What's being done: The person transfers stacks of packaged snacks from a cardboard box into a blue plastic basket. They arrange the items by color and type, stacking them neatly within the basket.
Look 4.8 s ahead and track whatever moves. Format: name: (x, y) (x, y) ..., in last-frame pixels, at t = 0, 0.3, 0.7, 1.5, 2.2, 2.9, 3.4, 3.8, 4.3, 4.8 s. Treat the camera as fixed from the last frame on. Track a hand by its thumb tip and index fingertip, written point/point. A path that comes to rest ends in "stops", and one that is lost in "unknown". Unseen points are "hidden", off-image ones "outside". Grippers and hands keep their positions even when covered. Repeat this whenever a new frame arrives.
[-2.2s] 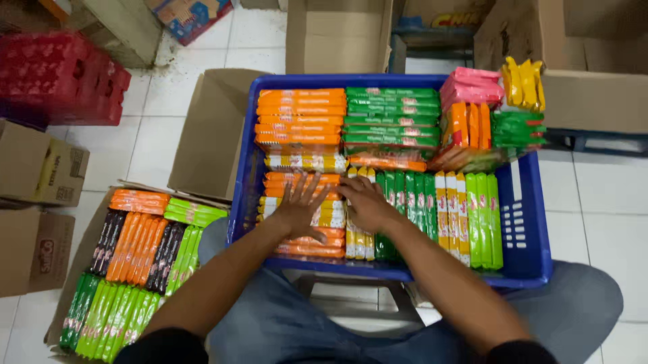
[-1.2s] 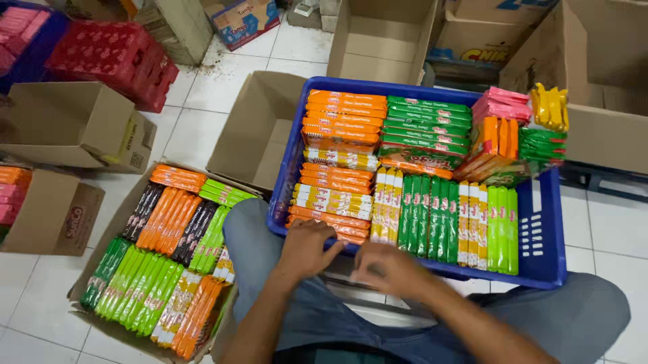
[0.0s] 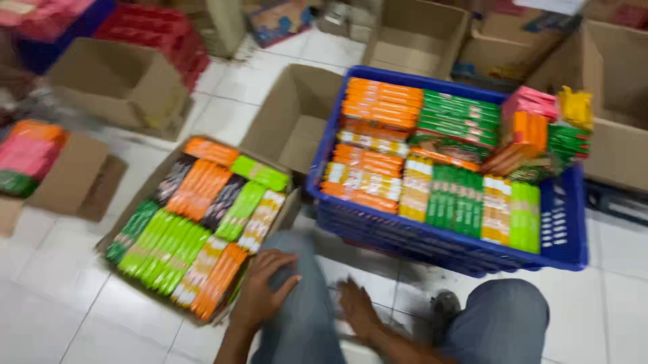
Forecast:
stack of orange wafer packs: (219, 280) (219, 280) (219, 280) (229, 270) (166, 218) (359, 160) (342, 162) stops
stack of yellow and white wafer packs: (199, 271) (199, 271) (199, 271) (199, 271) (199, 271) (199, 271) (199, 271) (211, 260) (208, 265) (280, 176)
left hand: (301, 283)/(296, 263) (252, 356)/(261, 330) (219, 309)/(221, 298) (237, 290)/(217, 278) (179, 247)/(137, 231) (245, 268)/(219, 245) (223, 282)/(218, 257) (230, 278)/(204, 255) (217, 274)/(204, 255) (236, 190)/(226, 161)
right hand: (361, 289)/(346, 277) (297, 331)/(323, 292) (256, 261)/(256, 258) (243, 228)/(240, 224) (226, 237)/(221, 204) (368, 161)/(361, 164) (330, 170)/(350, 143) (249, 257)/(243, 253) (236, 243)/(229, 244) (279, 181)/(302, 159)

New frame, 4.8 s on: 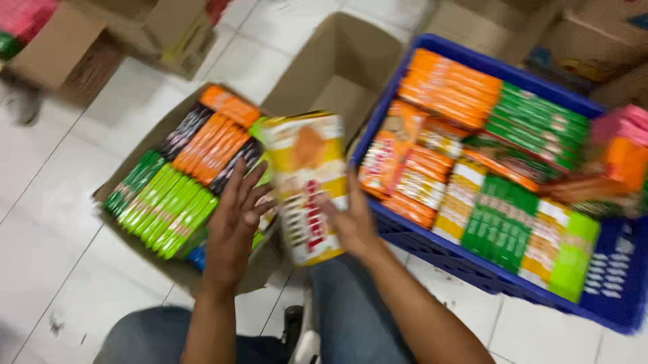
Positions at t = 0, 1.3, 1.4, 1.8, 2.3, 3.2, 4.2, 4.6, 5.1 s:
stack of yellow and white wafer packs: (307, 187) hidden hidden hidden hidden (426, 167) stops
stack of lime green wafer packs: (185, 225) (187, 224) (193, 226) (176, 205) (429, 159) (385, 140) (377, 152) stops
stack of lime green wafer packs: (166, 209) (166, 209) (166, 209) (166, 209) (166, 209) (166, 209) (173, 219) (182, 213) (340, 147)
left hand: (255, 217)/(242, 164) (201, 253)/(180, 230) (196, 245)/(190, 234) (192, 233)/(166, 223) (359, 270)/(364, 213) (316, 219)/(311, 188) (181, 237)/(170, 215) (195, 235)/(166, 223) (356, 233)/(352, 180)
right hand: (308, 200)/(335, 165) (247, 245)/(239, 240) (249, 244)/(240, 238) (235, 238)/(227, 231) (423, 180)/(436, 167) (387, 142)/(389, 147) (254, 246)/(245, 227) (244, 243)/(241, 229) (355, 182)/(376, 155)

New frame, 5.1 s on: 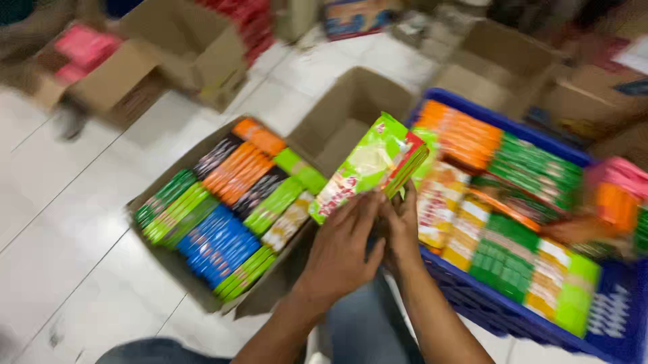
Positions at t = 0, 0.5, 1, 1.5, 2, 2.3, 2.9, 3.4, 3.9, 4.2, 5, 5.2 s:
stack of lime green wafer packs: (371, 170) (451, 195) (429, 198) (429, 198) (429, 198) (429, 198) hidden hidden hidden hidden hidden hidden
stack of lime green wafer packs: (177, 213) (177, 213) (177, 213) (174, 216) (195, 223) (193, 227) (462, 181) (453, 176) (456, 182) stops
stack of dark green wafer packs: (164, 198) (164, 198) (164, 198) (164, 198) (164, 198) (164, 198) (164, 198) (164, 198) (164, 198) (164, 200) (169, 206) (205, 215)
left hand: (384, 241)/(385, 193) (402, 260)/(388, 218) (350, 278)/(342, 240) (201, 235)/(173, 227) (199, 241)/(186, 223) (209, 238)/(187, 247) (426, 272)/(428, 218) (376, 281)/(374, 251) (248, 236)/(252, 233) (178, 229)/(162, 209) (177, 218)/(151, 217) (202, 217)/(189, 224)
right hand: (381, 200)/(399, 181) (469, 197)/(468, 201) (433, 194)/(453, 174) (269, 271)/(268, 264) (268, 252)/(262, 244) (266, 246)/(260, 239) (462, 184)/(490, 182) (470, 169)/(474, 181) (245, 245)/(235, 236) (263, 269)/(263, 260) (262, 253)/(262, 248) (257, 238)/(252, 220)

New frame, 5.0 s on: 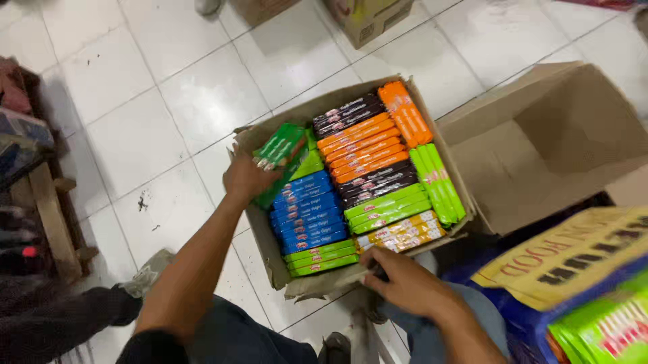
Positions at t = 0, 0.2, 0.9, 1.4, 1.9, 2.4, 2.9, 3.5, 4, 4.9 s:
stack of dark green wafer packs: (279, 157) (323, 212) outside outside stops
stack of orange wafer packs: (356, 136) (356, 136) (356, 136) (356, 136) (356, 136) (357, 134) (358, 141) (322, 159) outside outside
left hand: (283, 176)/(258, 159) (324, 226)/(299, 208) outside (610, 286)/(575, 248) (307, 201)/(297, 189) (340, 155)/(325, 132) (343, 163)/(326, 149) (326, 178)/(305, 145) outside outside
right hand: (364, 285)/(364, 275) (374, 282)/(375, 250) outside outside (372, 292)/(365, 266) (364, 290)/(357, 258) (367, 284)/(361, 251) (376, 271)/(374, 253) outside outside

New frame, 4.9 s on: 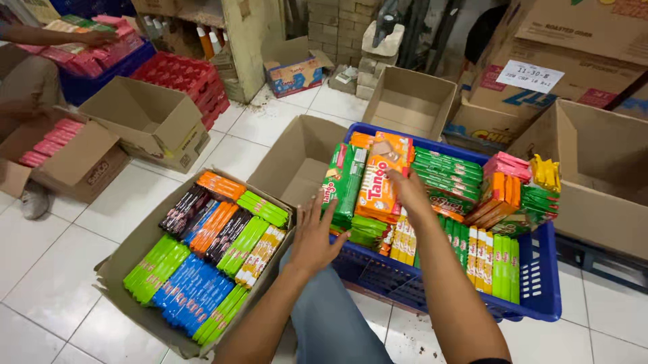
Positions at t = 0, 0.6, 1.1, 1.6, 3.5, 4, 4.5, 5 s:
stack of dark brown wafer packs: (185, 209) (185, 209) (188, 204) (172, 219) (343, 183) stops
stack of orange wafer packs: (214, 226) (214, 226) (214, 226) (214, 226) (214, 226) (219, 223) (206, 223) (238, 193)
left hand: (349, 236)/(334, 200) (227, 258)/(223, 256) (194, 229)/(173, 215) (181, 236)/(175, 240) (222, 237)/(219, 239) (217, 247)/(208, 235) (202, 230)/(190, 232) (218, 212)/(216, 205)
right hand: (373, 173)/(389, 174) (226, 250)/(220, 241) (234, 268)/(229, 261) (243, 264)/(239, 260) (341, 296)/(340, 308) (291, 325)/(294, 337) (270, 273)/(261, 283) (275, 264)/(272, 255)

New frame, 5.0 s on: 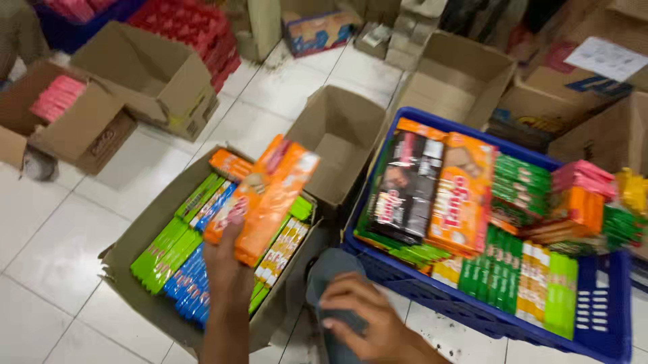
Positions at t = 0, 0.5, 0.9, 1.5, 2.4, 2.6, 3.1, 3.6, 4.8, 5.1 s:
stack of orange wafer packs: (263, 199) (435, 141) (431, 140) (447, 140) stops
stack of dark brown wafer packs: (246, 226) (246, 226) (246, 226) (246, 226) (225, 223) (227, 234) (373, 239) (425, 183) (438, 196) (441, 199)
left hand: (241, 227)/(237, 214) (393, 154)/(355, 135) (358, 308)/(340, 268) (273, 279)/(264, 274) (222, 239)/(201, 225) (206, 252)/(191, 226) (291, 225)/(286, 191) (367, 329)/(368, 310) (262, 260)/(243, 236) (255, 254)/(240, 250)
right hand: (325, 326)/(321, 312) (475, 199)/(472, 119) (461, 194)/(459, 125) (264, 296)/(259, 282) (272, 295)/(261, 284) (265, 281)/(238, 259) (410, 302)/(399, 255) (449, 244)/(447, 189) (290, 295)/(285, 277) (281, 290)/(275, 269)

